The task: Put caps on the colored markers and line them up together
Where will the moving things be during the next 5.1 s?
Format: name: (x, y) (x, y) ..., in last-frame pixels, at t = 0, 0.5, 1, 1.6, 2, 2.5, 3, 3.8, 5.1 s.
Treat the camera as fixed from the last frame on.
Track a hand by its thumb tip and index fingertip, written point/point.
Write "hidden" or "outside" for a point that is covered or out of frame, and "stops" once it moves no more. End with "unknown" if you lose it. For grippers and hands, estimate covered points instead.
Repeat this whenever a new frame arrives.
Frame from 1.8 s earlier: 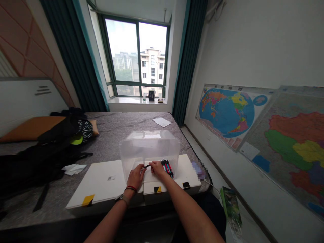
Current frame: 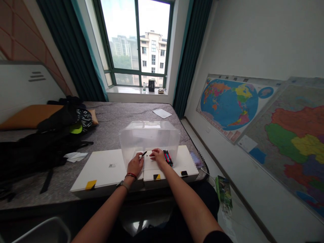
black marker pen: (143, 155) (148, 150) (150, 150) (151, 154) (152, 156) (151, 159) (151, 159) (149, 154) (149, 156)
left hand: (143, 158)/(142, 155) (148, 152)/(147, 152) (150, 152)/(149, 153) (150, 155)/(149, 155) (143, 163)/(147, 160) (145, 155)/(146, 154) (139, 151)/(140, 154) (147, 156)/(148, 154) (148, 157)/(147, 155)

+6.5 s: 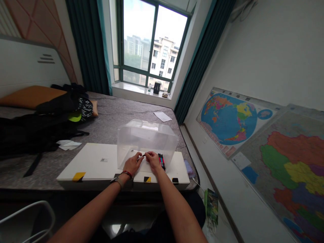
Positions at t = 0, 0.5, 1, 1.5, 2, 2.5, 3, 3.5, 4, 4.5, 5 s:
left hand: (143, 157)/(142, 156) (142, 156)/(142, 156) (142, 158)/(142, 158) (142, 157)/(141, 157) (141, 157)/(141, 157) (142, 157)/(141, 157) (141, 156)/(141, 157) (140, 154)/(141, 153) (144, 153)/(144, 155) (141, 152)/(140, 154) (136, 152)/(138, 155)
right hand: (146, 154)/(147, 154) (147, 155)/(148, 151) (150, 152)/(151, 150) (152, 150)/(153, 151) (145, 153)/(147, 152) (146, 153)/(145, 154) (149, 151)/(148, 152) (146, 154)/(146, 152) stops

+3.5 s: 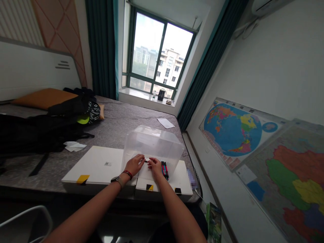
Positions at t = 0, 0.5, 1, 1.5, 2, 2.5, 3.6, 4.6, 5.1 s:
black marker pen: (146, 161) (148, 161) (145, 161) (141, 161) (138, 162) (138, 160) (146, 159) (143, 164) (138, 161)
left hand: (144, 160)/(145, 160) (147, 160)/(147, 162) (144, 158)/(144, 161) (140, 158)/(142, 161) (136, 163)/(138, 167) (136, 164)/(138, 167) (146, 158)/(147, 161) (144, 158)/(144, 160) (139, 156)/(141, 157)
right hand: (149, 161)/(149, 159) (152, 162)/(152, 157) (150, 163)/(150, 158) (152, 161)/(151, 159) (143, 157)/(143, 155) (145, 158)/(142, 155) (152, 164)/(148, 163) (156, 156)/(154, 157) (153, 157)/(153, 156)

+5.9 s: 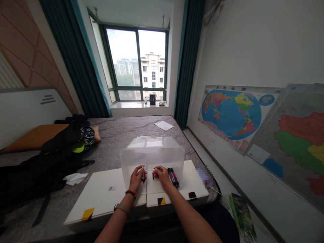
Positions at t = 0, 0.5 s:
left hand: (144, 169)/(144, 166) (153, 171)/(154, 171)

